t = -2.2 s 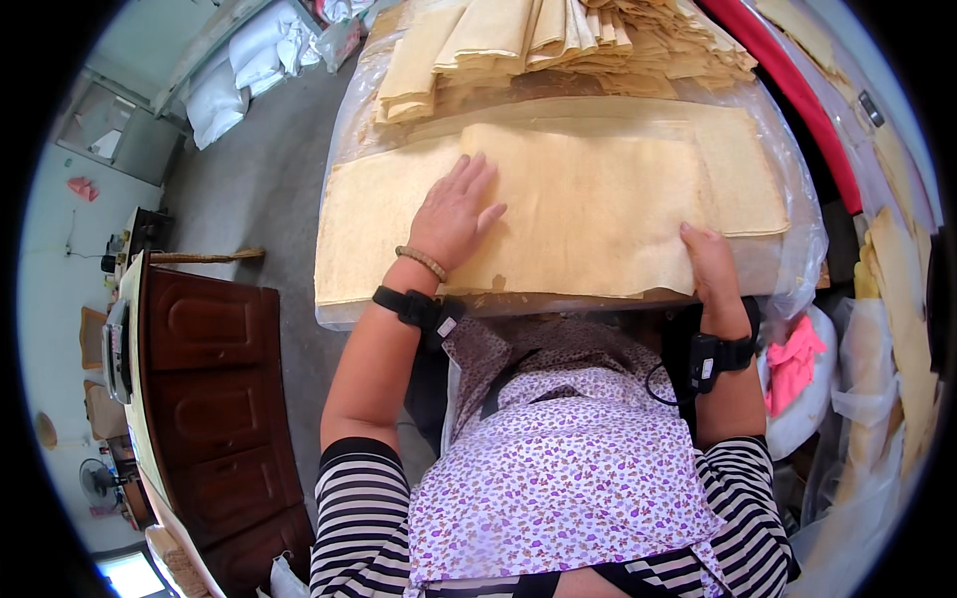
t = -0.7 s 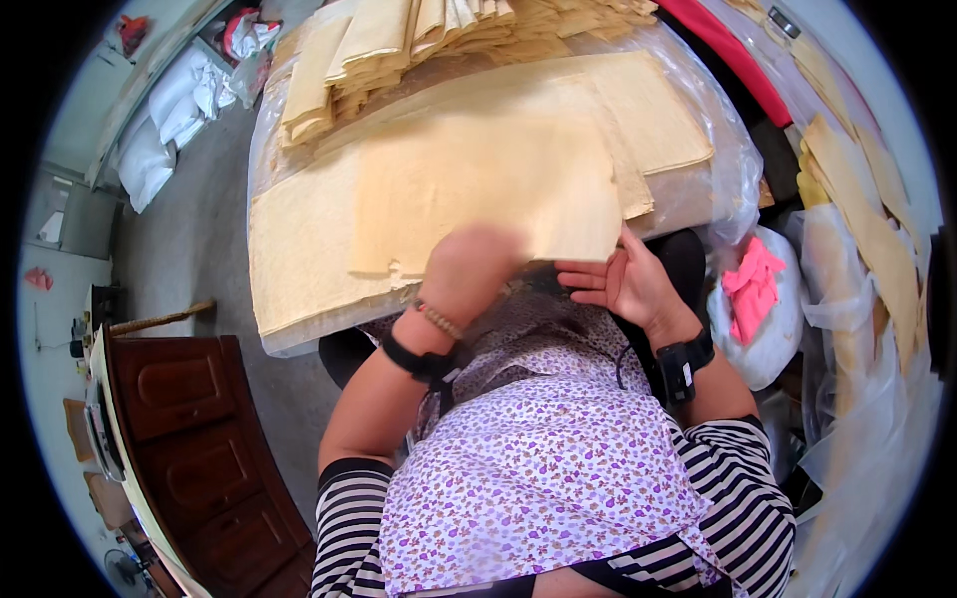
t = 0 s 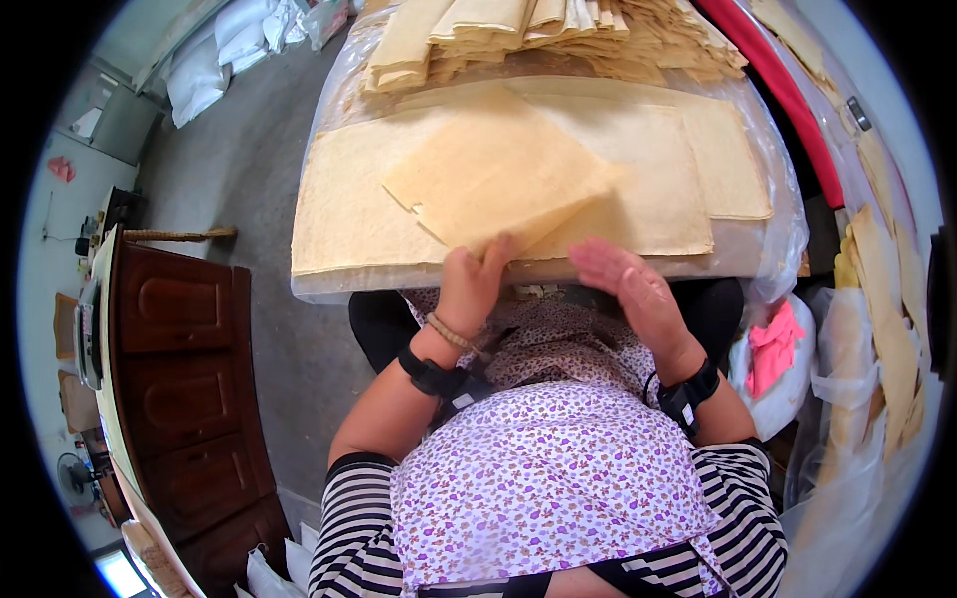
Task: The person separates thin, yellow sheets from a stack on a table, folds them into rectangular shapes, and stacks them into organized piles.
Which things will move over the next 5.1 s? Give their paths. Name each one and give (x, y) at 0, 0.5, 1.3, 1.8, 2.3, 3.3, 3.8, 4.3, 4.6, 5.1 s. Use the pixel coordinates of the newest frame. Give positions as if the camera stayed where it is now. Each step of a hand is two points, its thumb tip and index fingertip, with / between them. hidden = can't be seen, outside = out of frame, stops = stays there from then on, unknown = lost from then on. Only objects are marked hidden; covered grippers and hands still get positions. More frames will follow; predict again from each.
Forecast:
thin yellow sheet: (501, 176) (483, 190) (477, 185) (488, 205) (483, 202) (417, 54) (432, 6) (417, 17) stops
left hand: (506, 246)/(509, 241) (478, 236)/(473, 230) (469, 254)/(475, 220) (424, 220)/(435, 220) (450, 208)/(428, 193) (380, 111)/(384, 93) (429, 44)/(413, 48) (373, 259)/(365, 245) (299, 256)/(287, 256) (291, 255)/(293, 253)
right hand: (623, 266)/(584, 241) (553, 230)/(538, 196) (581, 195)/(563, 179) (571, 173)/(570, 186) (553, 162)/(568, 173) (629, 184)/(631, 152) (622, 198)/(627, 165) (626, 191)/(630, 158) (578, 243)/(576, 190) (569, 254)/(561, 198)

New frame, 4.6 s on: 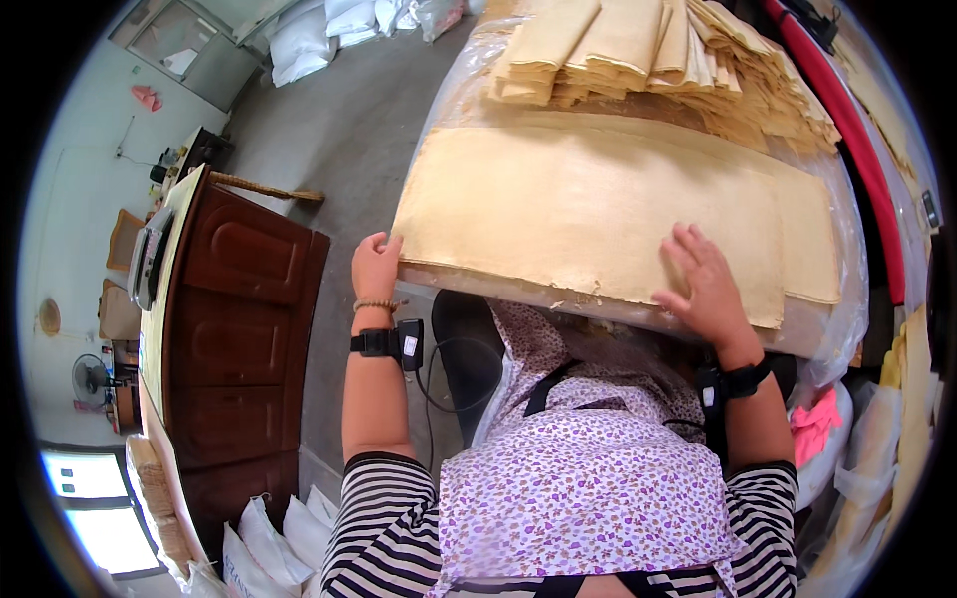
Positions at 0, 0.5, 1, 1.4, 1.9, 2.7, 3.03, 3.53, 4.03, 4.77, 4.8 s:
thin yellow sheet: (591, 212) (591, 212) (584, 208) (585, 206) (592, 204) (612, 203) (612, 205) (618, 204) (624, 202) (645, 205) (646, 205)
left hand: (395, 237)/(381, 235) (388, 235)/(389, 233) (401, 243)/(395, 230) (407, 231)/(399, 216) (416, 211)/(416, 204) (422, 221)/(414, 215) (455, 218)/(439, 207) (443, 218)/(439, 225) (432, 230)/(426, 230) (464, 167)/(464, 164) (465, 167)/(464, 163)

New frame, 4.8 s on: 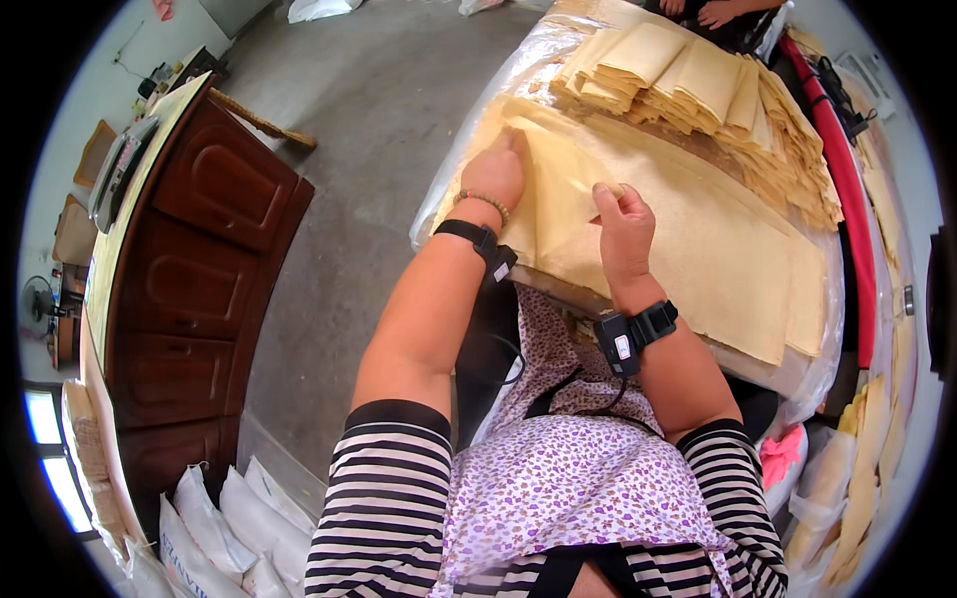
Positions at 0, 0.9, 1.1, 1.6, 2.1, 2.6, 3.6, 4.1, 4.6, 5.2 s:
thin yellow sheet: (661, 232) (665, 212) (656, 227) (713, 229) (676, 246) (728, 233) (815, 222) (818, 220) (844, 207) (635, 256)
left hand: (514, 148)/(509, 143) (514, 153)/(521, 144) (508, 151)/(518, 140) (563, 182)/(577, 167) (608, 248)/(609, 258) (690, 189)/(683, 180) (835, 168)/(821, 150) (842, 119)/(825, 104) (850, 91)/(839, 79) (490, 225)/(485, 212)
right hand: (592, 183)/(590, 200) (629, 214)/(620, 221) (667, 189)/(652, 191) (787, 146)/(768, 127) (623, 362)/(608, 334) (658, 294)/(667, 277) (699, 268)/(713, 250) (714, 258)/(731, 247) (720, 257)/(737, 241) (767, 274)/(748, 266)

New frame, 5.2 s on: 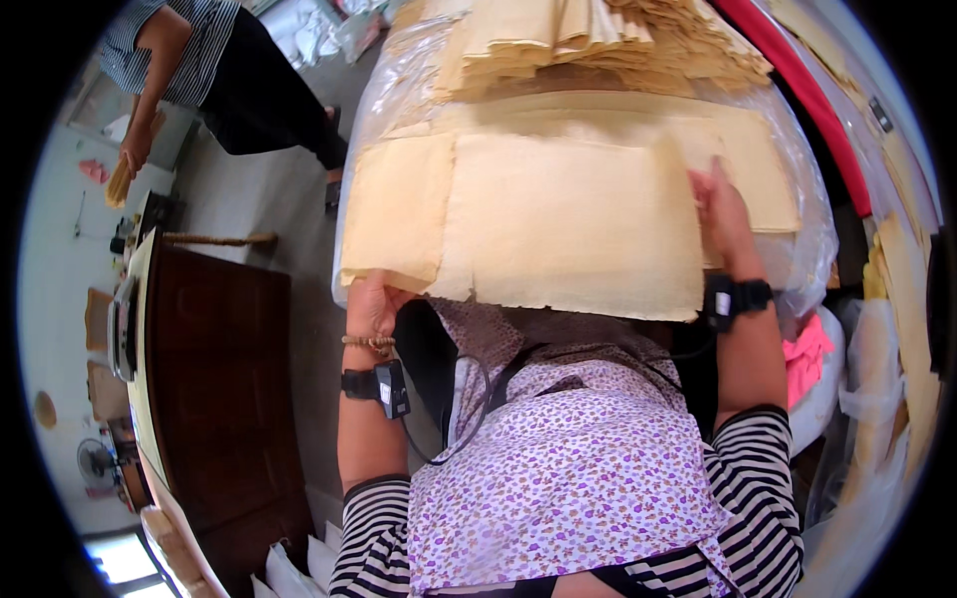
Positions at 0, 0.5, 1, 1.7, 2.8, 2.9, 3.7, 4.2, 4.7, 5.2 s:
thin yellow sheet: (531, 221) (490, 206) (507, 200) (592, 189) (610, 212) (606, 206) (542, 203) (542, 202) (540, 200) (536, 189)
left hand: (392, 258)/(391, 246) (314, 216)/(333, 210) (360, 152)/(376, 150) (637, 263)/(655, 229) (558, 240)/(558, 186) (589, 297)/(607, 238) (501, 259)/(501, 256) (498, 243)/(490, 245) (492, 237)/(478, 246) (529, 253)/(531, 210)
right hand: (692, 166)/(673, 168) (677, 197)/(671, 198) (662, 214)/(654, 219) (710, 190)/(676, 182) (692, 232)/(682, 223) (678, 246)/(666, 235) (621, 239)/(621, 197) (624, 202)/(643, 156) (611, 204)/(618, 157) (590, 239)/(571, 205)

